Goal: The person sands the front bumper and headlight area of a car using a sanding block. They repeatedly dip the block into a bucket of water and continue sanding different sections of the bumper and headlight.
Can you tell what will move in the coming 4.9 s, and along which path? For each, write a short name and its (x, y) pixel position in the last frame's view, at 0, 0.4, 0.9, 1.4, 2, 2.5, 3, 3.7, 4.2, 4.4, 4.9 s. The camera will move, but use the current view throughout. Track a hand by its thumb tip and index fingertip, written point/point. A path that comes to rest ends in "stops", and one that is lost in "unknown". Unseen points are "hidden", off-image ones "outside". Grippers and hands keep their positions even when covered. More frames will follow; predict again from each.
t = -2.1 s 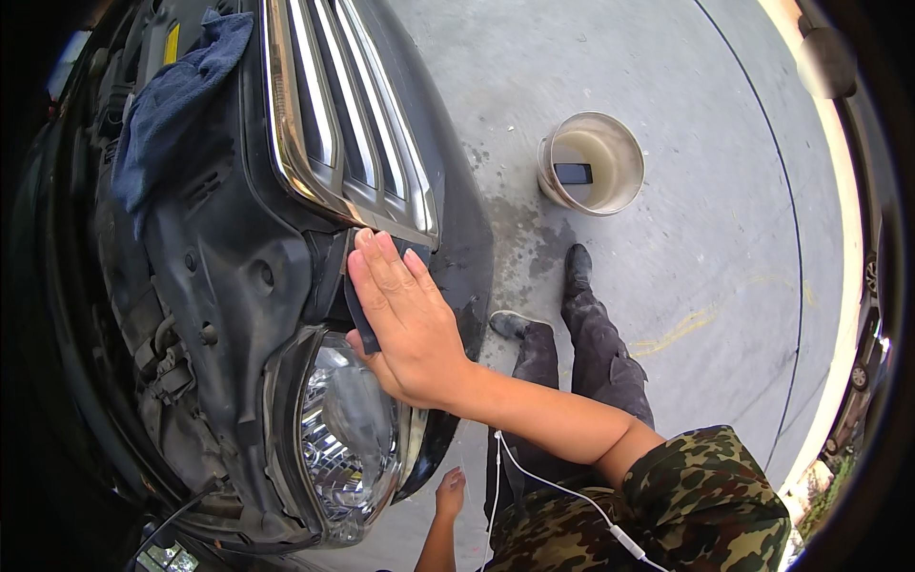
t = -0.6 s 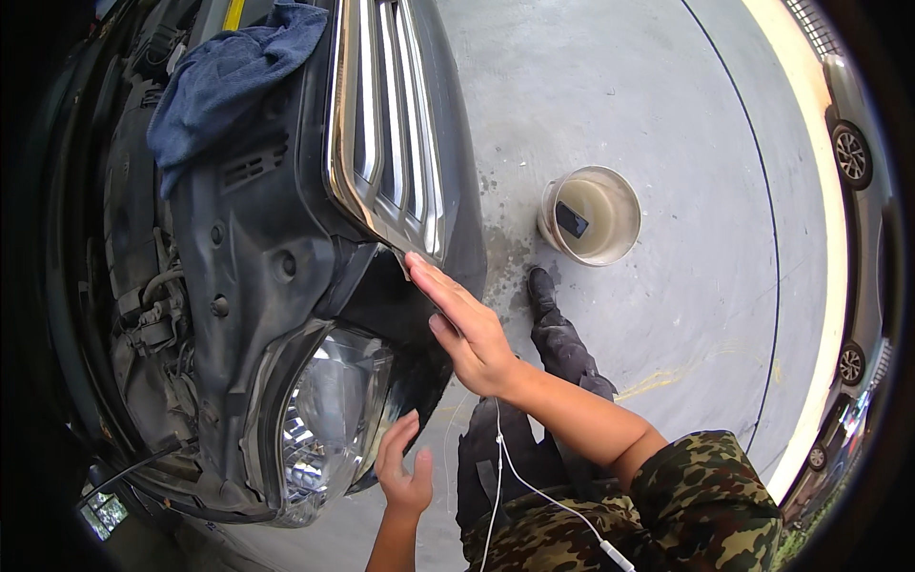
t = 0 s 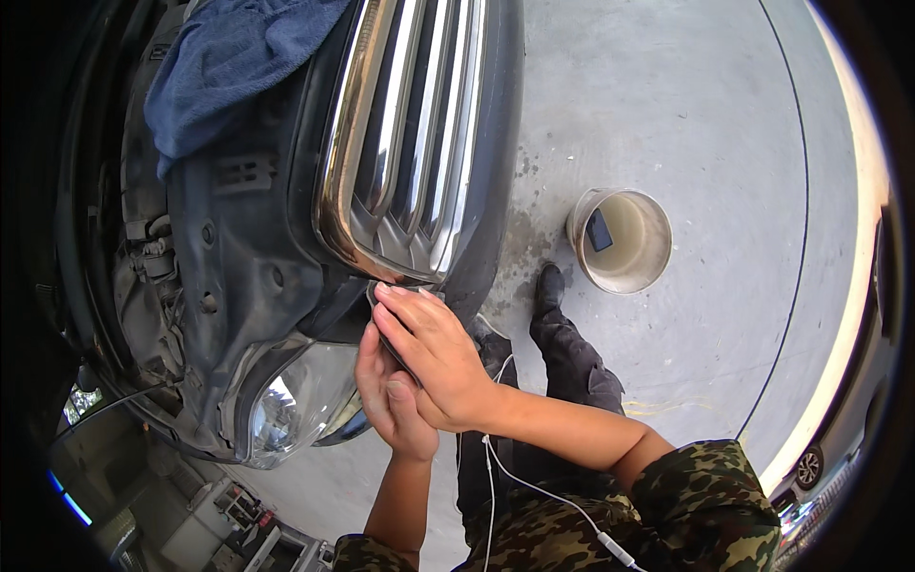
black sandpaper sheet: (392, 343) (384, 342) (392, 348) (392, 343) (393, 349) (390, 348) (381, 344) (416, 351) (410, 345) stops
left hand: (389, 386)/(364, 320) (378, 390)/(352, 325) (374, 396)/(352, 321) (369, 392)/(363, 324) (367, 391)/(365, 323) (372, 397)/(371, 321) (364, 390)/(363, 325) (394, 392)/(385, 326) (393, 389)/(381, 318) stops
right hand: (396, 376)/(377, 309) (389, 377)/(373, 304) (378, 378)/(376, 294) (374, 370)/(386, 283) (372, 372)/(384, 281) (377, 371)/(389, 280) (375, 371)/(382, 280) (394, 375)/(394, 294) (386, 369)/(391, 280) stops

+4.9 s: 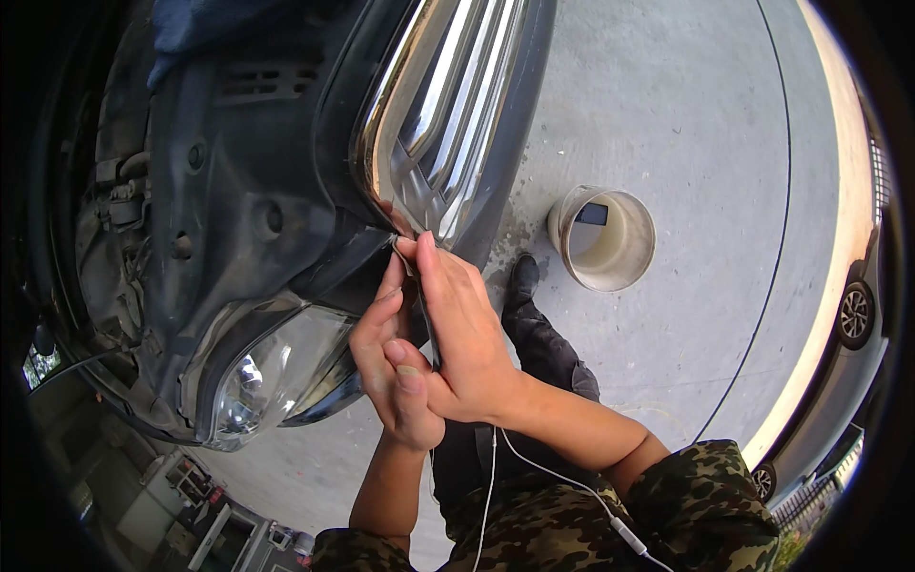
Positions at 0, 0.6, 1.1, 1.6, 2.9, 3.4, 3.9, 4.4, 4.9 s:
black sandpaper sheet: (422, 315) (414, 315) (415, 314) (407, 316) (347, 351) (342, 353) (458, 312) (495, 320) (499, 346)
left hand: (401, 372)/(391, 287) (394, 378)/(388, 289) (399, 375)/(392, 289) (387, 379)/(382, 291) (300, 378)/(316, 291) (293, 387)/(306, 313) (451, 419)/(437, 334) (326, 341)/(344, 274) (324, 330)/(357, 267)
right hand: (394, 345)/(421, 231) (379, 352)/(420, 233) (381, 354)/(420, 232) (374, 355)/(410, 234) (329, 371)/(347, 266) (321, 384)/(328, 284) (473, 318)/(465, 260) (516, 309)/(506, 270) (515, 341)/(514, 311)

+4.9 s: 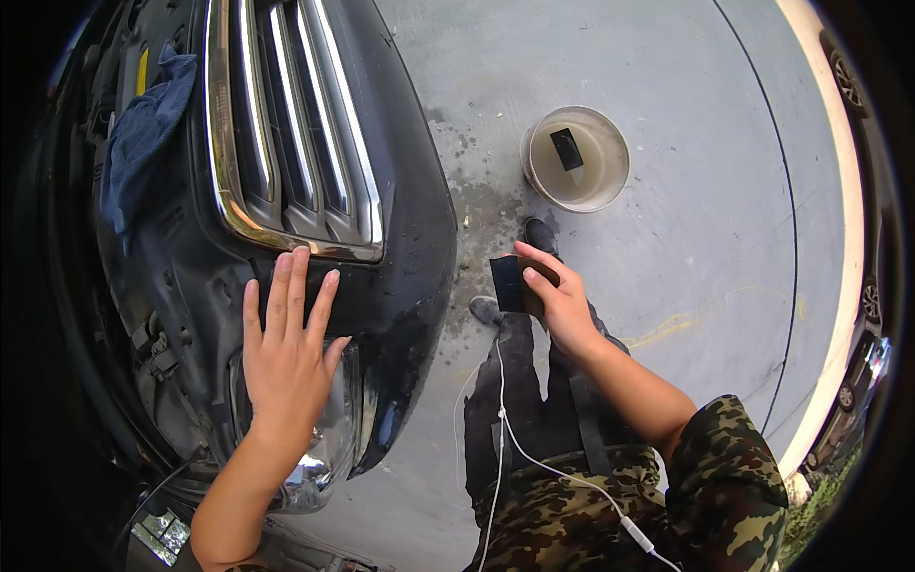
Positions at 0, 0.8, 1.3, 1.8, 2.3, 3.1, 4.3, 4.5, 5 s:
black sandpaper sheet: (516, 285) (551, 151) (554, 188) (630, 138) (675, 82) hidden hidden hidden hidden
left hand: (343, 341)/(332, 270) (531, 373)/(518, 347) (544, 374)/(533, 363) (544, 283)/(524, 260) (678, 62)/(622, 41) unknown
right hand: (525, 272)/(512, 247) (555, 152)/(552, 142) (553, 176)/(551, 174) (634, 119)/(619, 112) (686, 61)/(661, 47) unknown

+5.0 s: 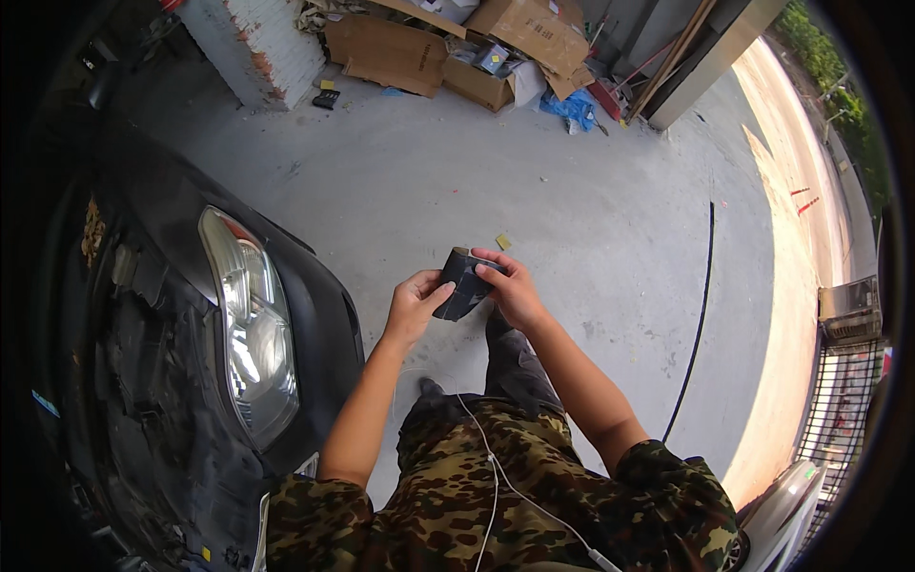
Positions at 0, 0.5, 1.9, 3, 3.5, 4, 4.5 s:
black sandpaper sheet: (463, 283) (412, 204) (314, 233) (300, 170) (305, 176) (323, 214) (281, 256)
left hand: (450, 285)/(451, 276) (408, 207)/(403, 208) (301, 236)/(308, 239) (287, 179)/(290, 184) (295, 197)/(306, 196) (267, 252)/(263, 242) (214, 251)/(201, 240)
right hand: (478, 268)/(471, 252) (407, 181)/(399, 182) (292, 216)/(296, 222) (277, 157)/(280, 166) (295, 152)/(286, 180) (316, 214)/(313, 214) (284, 264)/(281, 252)

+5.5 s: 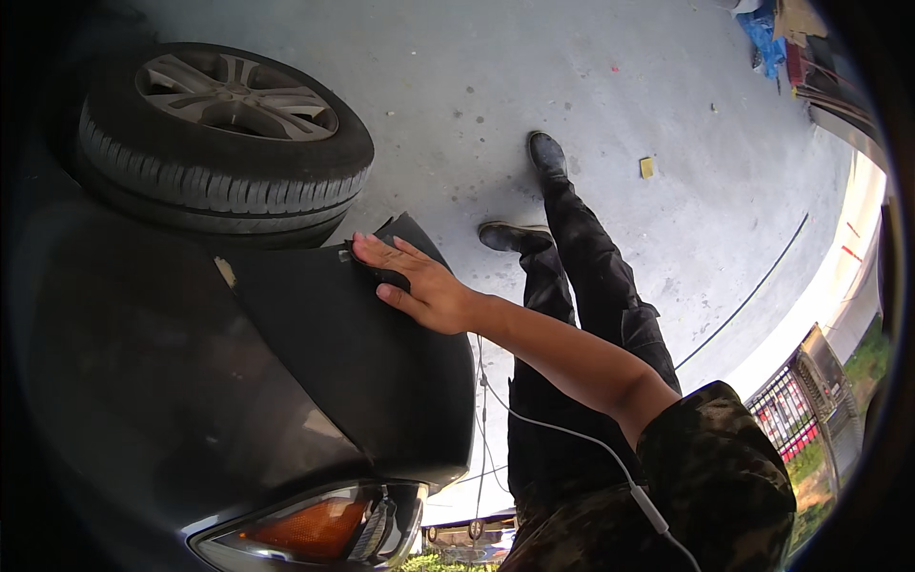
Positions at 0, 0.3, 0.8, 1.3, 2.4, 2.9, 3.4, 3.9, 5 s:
black sandpaper sheet: (383, 272) (374, 270) (372, 280) (344, 283) (365, 268) (348, 285) (398, 219) (378, 238) (423, 229)
right hand: (370, 299)/(347, 251) (372, 301)/(343, 255) (371, 293)/(346, 246) (361, 297)/(335, 252) (354, 296)/(335, 249) (350, 294)/(337, 246) (375, 233)/(384, 214) (368, 240)/(382, 225) (403, 210)/(404, 233)

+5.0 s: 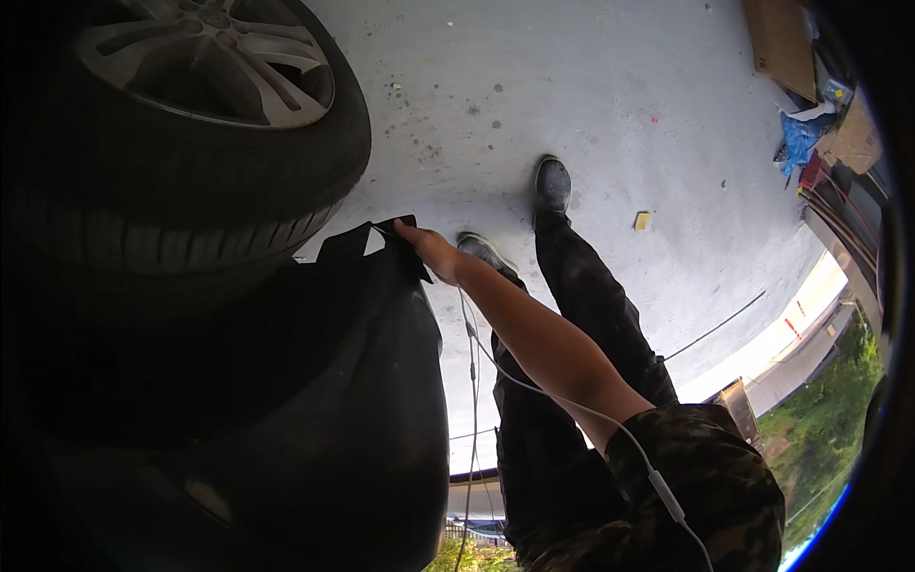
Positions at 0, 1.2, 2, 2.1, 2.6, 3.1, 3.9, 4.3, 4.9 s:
black sandpaper sheet: (405, 243) (393, 228) (411, 240) (390, 228) (414, 240) (415, 241) (595, 200) (649, 248) (621, 230)
right hand: (387, 219)/(379, 239) (396, 217)/(384, 235) (408, 216)/(387, 235) (402, 222)/(389, 239) (409, 222)/(391, 237) (419, 223)/(402, 240) (616, 191)/(583, 186) (661, 238)/(642, 235) (635, 228)/(611, 225)

